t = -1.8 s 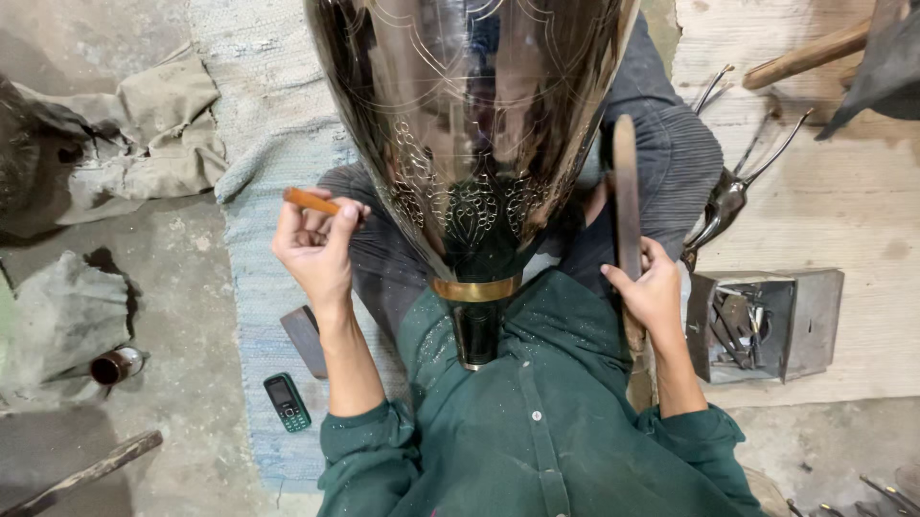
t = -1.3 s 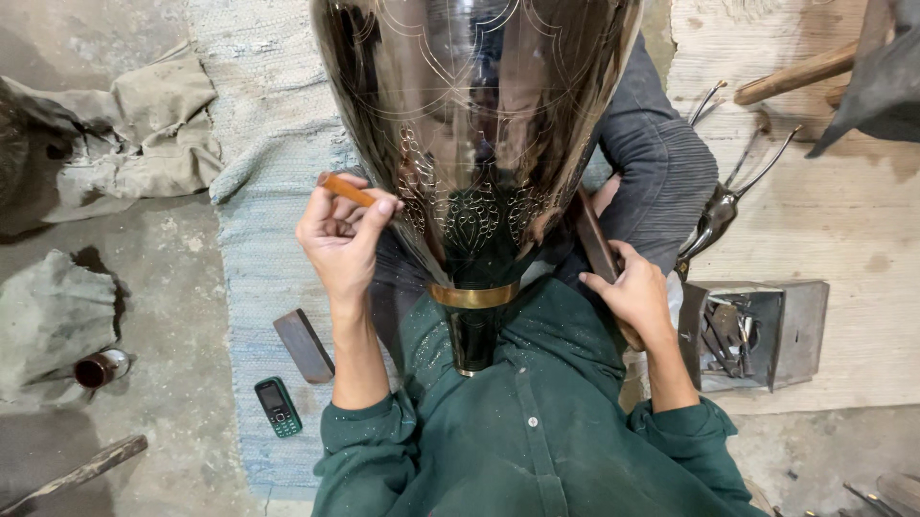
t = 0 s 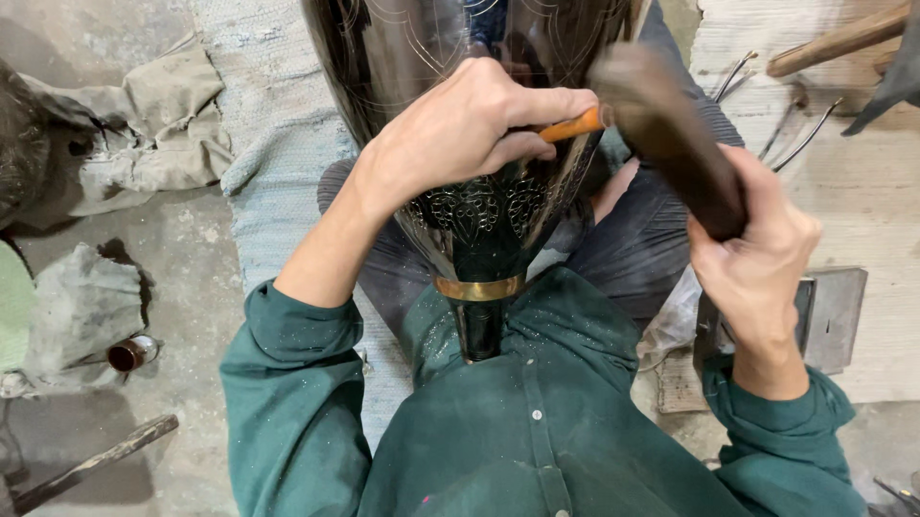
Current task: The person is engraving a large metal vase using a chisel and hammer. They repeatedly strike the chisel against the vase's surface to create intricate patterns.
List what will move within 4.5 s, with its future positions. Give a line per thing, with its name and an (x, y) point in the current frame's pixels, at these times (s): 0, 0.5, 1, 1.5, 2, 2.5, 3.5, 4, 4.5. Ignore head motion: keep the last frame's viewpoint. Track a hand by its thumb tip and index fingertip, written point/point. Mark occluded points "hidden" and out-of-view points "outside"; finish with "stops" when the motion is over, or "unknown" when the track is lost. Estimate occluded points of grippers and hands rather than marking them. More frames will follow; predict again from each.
orange-handled chisel: (565, 128) (573, 154) (573, 165) (570, 166) (499, 109) (486, 115) hidden hidden (399, 133)
flat wooden mallet stick: (690, 165) (725, 215) (672, 231) (645, 230) (658, 167) (731, 61) (625, 139) (613, 177) (706, 140)
left hand: (556, 148)/(599, 98) (556, 175)/(615, 133) (546, 177)/(611, 159) (532, 171)/(595, 156) (516, 124)/(500, 68) (503, 121)/(487, 88) (470, 160)/(452, 148) (499, 166)/(474, 139) (432, 117)/(403, 114)
right hand: (698, 199)/(726, 158) (657, 234)/(703, 204) (626, 247)/(648, 231) (629, 253)/(654, 224) (660, 195)/(676, 141) (788, 86)/(759, 13) (725, 132)/(627, 68) (726, 169)/(633, 109) (750, 161)/(758, 100)

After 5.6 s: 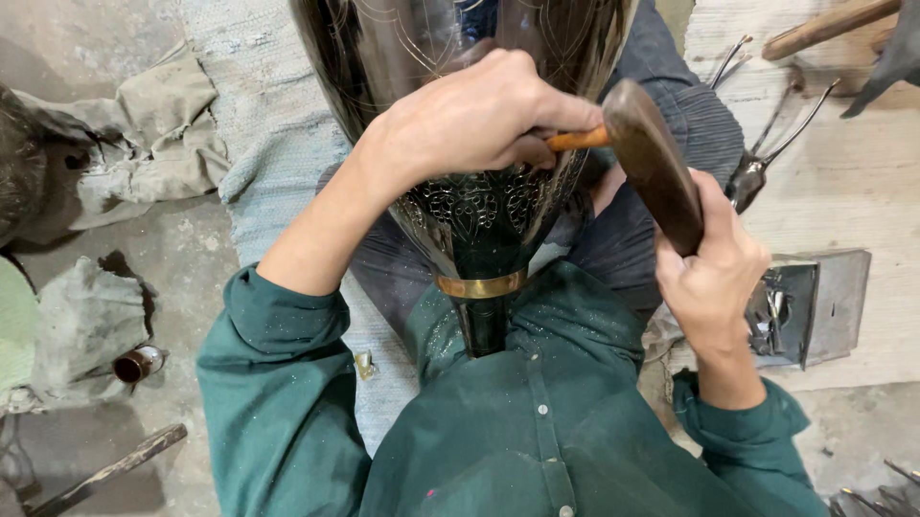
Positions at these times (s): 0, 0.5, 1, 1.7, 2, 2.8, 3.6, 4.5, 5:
orange-handled chisel: (571, 141) (578, 165) (576, 172) (562, 173) (482, 116) hidden hidden (467, 163) (443, 134)
flat wooden mallet stick: (670, 194) (657, 225) (648, 219) (653, 224) (662, 177) (647, 110) (618, 144) (665, 179) (719, 181)
left hand: (553, 157)/(599, 125) (544, 172)/(607, 152) (540, 180)/(604, 158) (528, 180)/(582, 160) (503, 124)/(482, 89) (476, 136)/(459, 114) (475, 166)/(442, 148) (496, 162)/(481, 154) (468, 142)/(452, 110)
right hand: (666, 210)/(714, 174) (644, 232)/(688, 208) (626, 234)/(664, 208) (632, 227)/(673, 205) (645, 210)/(686, 154) (725, 93)/(660, 32) (706, 136)/(617, 77) (726, 180)/(643, 126) (655, 206)/(689, 195)

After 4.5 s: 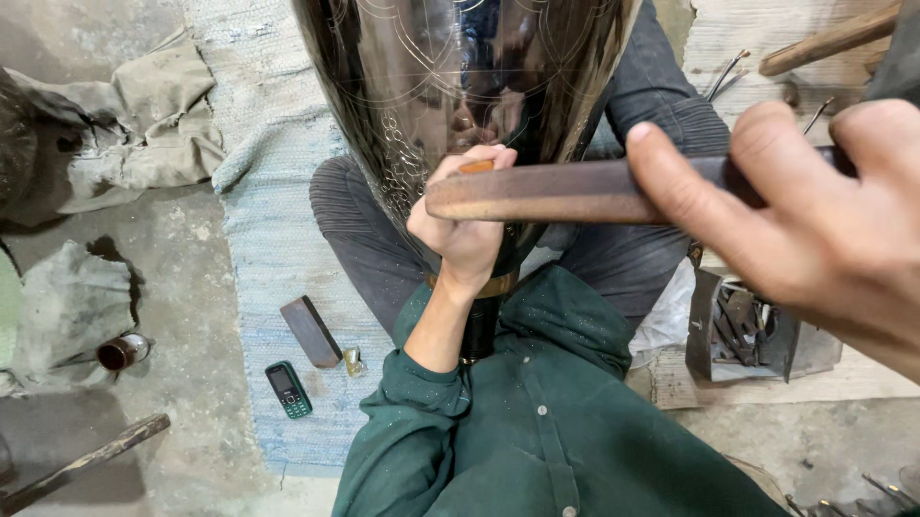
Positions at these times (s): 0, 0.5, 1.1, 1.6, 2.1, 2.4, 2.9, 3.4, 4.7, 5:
orange-handled chisel: (477, 168) (456, 139) (519, 116) (527, 123) (578, 162) (578, 186) (569, 139) (547, 120) (515, 126) (514, 128)
flat wooden mallet stick: (676, 190) (716, 192) (627, 199) (766, 151) (689, 224) (634, 246) (642, 231) (650, 203) (684, 129) (695, 125)
left hand: (505, 168)/(491, 160) (480, 147)/(466, 117) (528, 140)/(533, 79) (532, 146)/(539, 94) (553, 165)/(604, 146) (548, 182)/(599, 175) (554, 157)/(598, 124) (534, 149)/(568, 91) (524, 146)/(523, 93) (524, 147)/(519, 111)
right hand: (733, 191)/(658, 139) (654, 214)/(686, 204) (618, 241)/(640, 214) (689, 205)/(723, 179) (641, 242)/(671, 226) (624, 255)/(654, 245) (611, 255)/(637, 248) (625, 237)/(651, 218) (751, 169)/(749, 115) (744, 147)/(748, 102)

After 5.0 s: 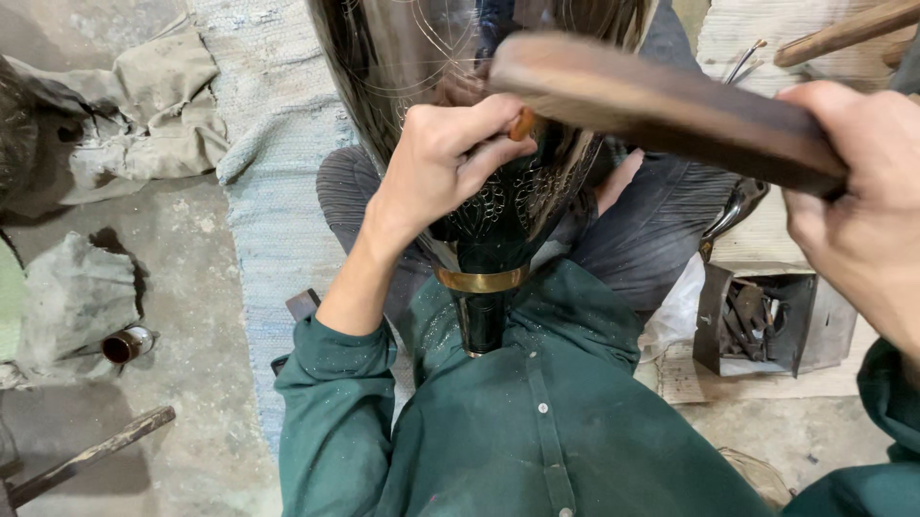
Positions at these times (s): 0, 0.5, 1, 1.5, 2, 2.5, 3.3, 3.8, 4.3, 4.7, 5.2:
orange-handled chisel: (522, 125) (528, 114) (544, 125) (574, 152) (581, 181) (570, 168) (379, 152) (442, 131) (481, 119) (516, 109) (461, 104)
flat wooden mallet stick: (712, 126) (704, 140) (706, 149) (700, 208) (672, 254) (726, 250) (655, 196) (657, 111) (651, 100) (701, 115) (673, 113)
left hand: (532, 145)/(528, 107) (532, 141)/(537, 88) (544, 151)/(558, 101) (552, 170)/(594, 130) (551, 188)/(600, 171) (552, 185)/(595, 148) (415, 156)/(380, 137) (466, 131)/(420, 106) (474, 129)/(455, 101) (515, 131)/(523, 78) (478, 123)/(446, 70)
right hand: (762, 150)/(768, 104) (755, 192)/(755, 138) (762, 188)/(771, 132) (704, 233)/(734, 208) (633, 263)/(661, 243) (650, 256)/(691, 241) (625, 235)/(657, 197) (696, 151)/(699, 100) (763, 100)/(740, 38) (759, 131)/(753, 82) (764, 139)/(748, 75)

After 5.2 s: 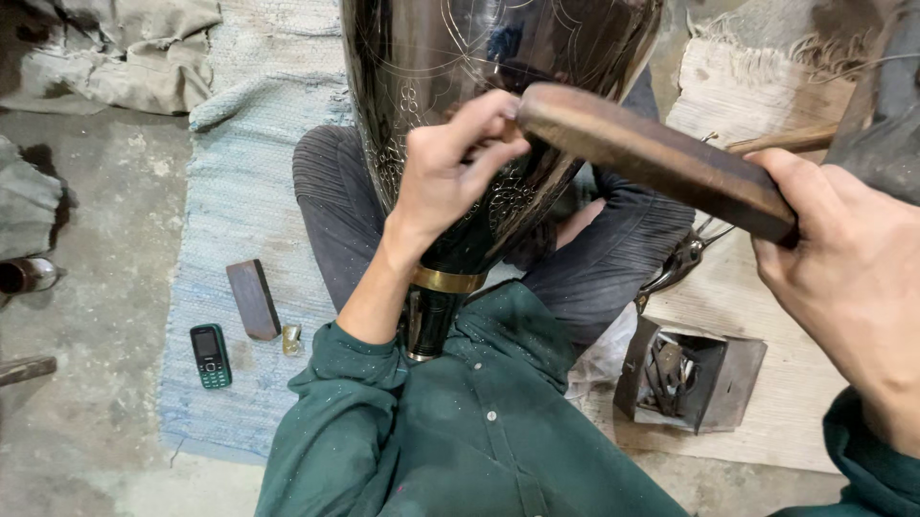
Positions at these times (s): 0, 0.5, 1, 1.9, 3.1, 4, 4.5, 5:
orange-handled chisel: (515, 121) (511, 119) hidden hidden (498, 116) (591, 145) (578, 140) (524, 139)
flat wooden mallet stick: (697, 175) (758, 112) (759, 182) (694, 161) (739, 176) (720, 208) (776, 186) (744, 128)
left hand: (523, 142)/(514, 87) (517, 137)/(517, 85) (517, 152)/(508, 142) (497, 157)/(490, 145) (517, 129)/(504, 103) (572, 164)/(614, 121) (564, 163)/(597, 117) (538, 149)/(532, 122)
right hand: (764, 213)/(767, 159) (760, 168)/(775, 127) (790, 179)/(780, 129) (810, 161)/(744, 117) (755, 236)/(772, 199) (724, 237)/(743, 216) (750, 221)/(775, 188) (784, 177)/(809, 127)

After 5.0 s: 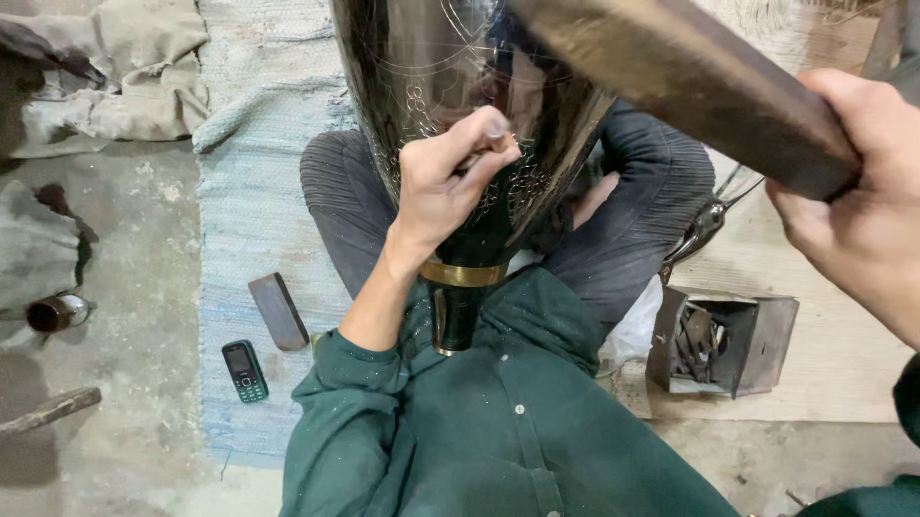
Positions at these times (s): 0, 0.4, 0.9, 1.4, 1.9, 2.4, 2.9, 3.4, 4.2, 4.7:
orange-handled chisel: (499, 138) hidden hidden hidden (491, 138) (542, 139) (572, 167) (579, 178) (558, 175) (513, 88)
flat wooden mallet stick: (733, 101) (698, 143) (685, 158) (683, 179) (711, 124) (755, 164) (754, 214) (663, 248) (675, 244) (661, 195)
left hand: (516, 146)/(505, 119) (501, 151)/(491, 142) (492, 157)/(493, 150) (499, 153)/(501, 136) (510, 146)/(490, 104) (538, 164)/(552, 113) (548, 183)/(598, 141) (552, 176)/(616, 156) (538, 177)/(572, 150) (526, 112)/(520, 58)
right hand: (782, 150)/(804, 93) (809, 158)/(790, 102) (781, 175)/(773, 112) (781, 199)/(762, 153) (755, 158)/(762, 121) (772, 200)/(772, 176) (688, 256)/(717, 245) (664, 261)/(694, 245) (680, 266)/(706, 244) (635, 240)/(663, 215)

